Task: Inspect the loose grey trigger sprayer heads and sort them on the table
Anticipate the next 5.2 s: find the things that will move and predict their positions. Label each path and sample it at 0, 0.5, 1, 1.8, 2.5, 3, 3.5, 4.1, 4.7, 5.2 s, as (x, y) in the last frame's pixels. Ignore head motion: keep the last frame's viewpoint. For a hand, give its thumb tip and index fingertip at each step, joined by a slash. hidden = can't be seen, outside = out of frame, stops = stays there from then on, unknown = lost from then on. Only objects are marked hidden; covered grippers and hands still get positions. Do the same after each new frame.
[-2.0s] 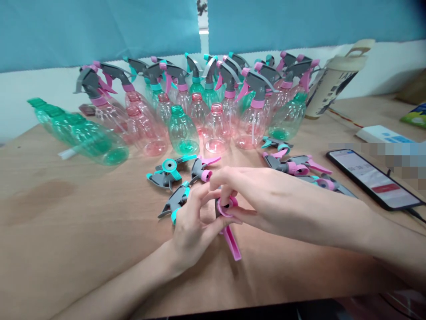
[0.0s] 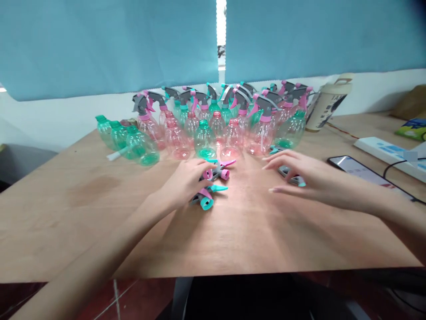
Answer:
grey sprayer head with pink trigger: (205, 176) (194, 179) stops
grey sprayer head with teal trigger: (292, 176) (292, 176) (318, 179) (286, 191) (280, 201) (262, 189) (260, 186) (260, 186) (256, 181) (251, 180)
grey sprayer head with pink trigger: (286, 164) (286, 164) (286, 164) (280, 158) (287, 177) (293, 184) (280, 175) stops
left hand: (211, 180)/(217, 170) (253, 194)/(255, 187) (276, 197)/(282, 196) (269, 210)/(284, 199) (273, 218)/(278, 210) (257, 204)/(260, 195) (256, 202)/(258, 192) (255, 201)/(258, 192) (258, 200)/(258, 190) (252, 197)/(250, 192)
right hand: (275, 189)/(268, 173) (314, 186)/(307, 177) (293, 186)/(298, 173) (276, 164)/(271, 147) (288, 188)/(278, 169) (300, 186)/(290, 169) (304, 181)/(297, 170) (280, 168)/(275, 166) (259, 186)/(261, 187) (261, 191)/(257, 189)

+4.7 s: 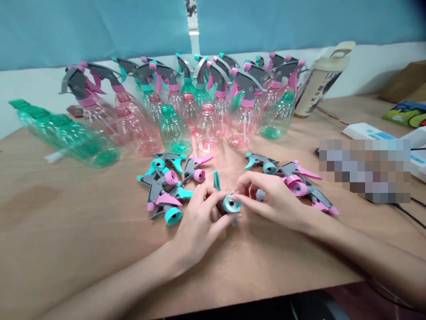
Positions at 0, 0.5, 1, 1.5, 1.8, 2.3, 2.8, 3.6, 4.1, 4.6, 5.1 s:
grey sprayer head with teal trigger: (226, 202) (221, 200) (221, 199) (223, 200) (223, 202) (225, 203) (227, 201) (230, 206) stops
left hand: (235, 213)/(235, 200) (229, 209)/(226, 203) (224, 207)/(230, 192) (230, 208)/(232, 196) (230, 209)/(229, 204) (227, 211)/(235, 195) (227, 209)/(238, 190) (235, 217)/(245, 206) (237, 217)/(242, 215) (242, 219)/(245, 212) (234, 215)/(244, 204)
right hand: (235, 199)/(238, 199) (238, 204)/(234, 201) (235, 210)/(227, 203) (236, 207)/(233, 204) (235, 209)/(234, 206) (237, 209)/(231, 208) (235, 206)/(236, 206) (232, 223)/(237, 218) (231, 223)/(241, 225) (233, 219)/(252, 226) (238, 207)/(244, 201)

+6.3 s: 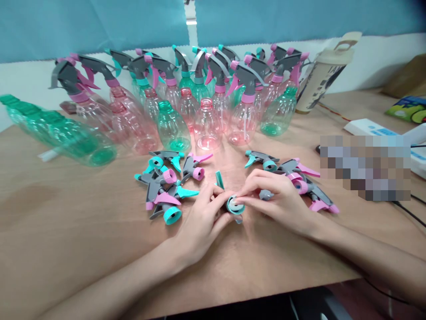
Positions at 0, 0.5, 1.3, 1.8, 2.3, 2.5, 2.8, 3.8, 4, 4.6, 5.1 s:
grey sprayer head with teal trigger: (231, 203) (231, 203) (229, 202) (230, 202) (229, 203) (229, 203) (227, 203) (229, 201) (228, 204) (159, 171) (172, 178)
left hand: (229, 210)/(240, 200) (230, 210)/(241, 195) (229, 210)/(236, 196) (228, 210)/(237, 194) (229, 211)/(236, 196) (229, 210)/(235, 198) (232, 210)/(235, 197) (234, 209)/(237, 197) (234, 212)/(237, 193) (167, 184)/(156, 168) (168, 191)/(162, 176)
right hand: (238, 202)/(241, 202) (244, 202)/(240, 194) (245, 208)/(232, 191) (245, 207)/(232, 186) (245, 209)/(237, 192) (246, 210)/(242, 202) (238, 211)/(244, 208) (246, 201)/(245, 205) (245, 206)/(249, 197) (264, 199)/(268, 190) (269, 222)/(264, 199)

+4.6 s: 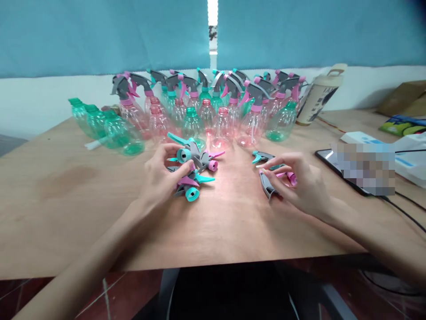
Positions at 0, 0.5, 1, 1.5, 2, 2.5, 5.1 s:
grey sprayer head with teal trigger: (188, 153) (194, 162) (202, 157) (201, 164) (196, 165) (192, 165) (192, 165)
grey sprayer head with pink trigger: (268, 182) (268, 182) (268, 182) (268, 182) (268, 182) (268, 184) (230, 185)
left hand: (193, 163)/(185, 152) (190, 172)/(186, 161) (217, 180)/(214, 161) (214, 182)/(210, 165) (227, 172)/(226, 154) (268, 195)/(270, 178) (241, 193)/(238, 186)
right hand: (268, 177)/(270, 169) (271, 203)/(268, 185) (271, 210)/(266, 181) (271, 203)/(260, 183) (272, 200)/(265, 180) (296, 200)/(293, 181) unknown

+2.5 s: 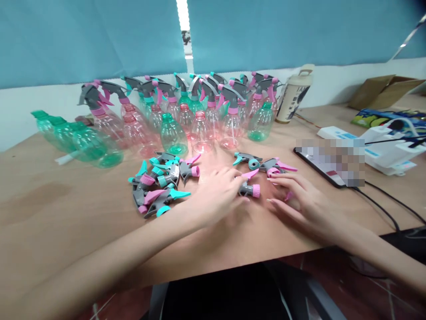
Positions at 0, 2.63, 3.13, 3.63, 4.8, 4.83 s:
grey sprayer head with pink trigger: (246, 188) (209, 192) (209, 192) (209, 189) (217, 194) (216, 192)
left hand: (246, 199)/(248, 181) (220, 200)/(217, 193) (220, 198)/(217, 191) (220, 201)/(219, 193) (221, 204)/(224, 193) (221, 205)/(224, 195)

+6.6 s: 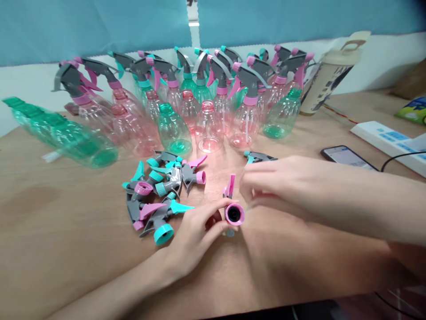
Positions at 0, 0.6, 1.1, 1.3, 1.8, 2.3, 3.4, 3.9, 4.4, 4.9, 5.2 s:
grey sprayer head with pink trigger: (232, 210) (230, 208) (230, 209) (229, 210) (229, 211) (230, 212) (223, 207) (218, 198) (225, 203) (226, 206) (224, 207)
small white gasket disc: hidden (238, 179) (234, 196) (233, 208) (233, 212) (232, 213) (226, 208) (227, 206) stops
left hand: (232, 222)/(238, 206) (230, 219)/(234, 204) (227, 218)/(232, 204) (227, 218)/(232, 205) (227, 219)/(232, 205) (230, 220)/(233, 212) (226, 215)/(230, 205) (222, 208)/(224, 191) (225, 212)/(230, 193) (225, 214)/(232, 195) (222, 212)/(229, 198)

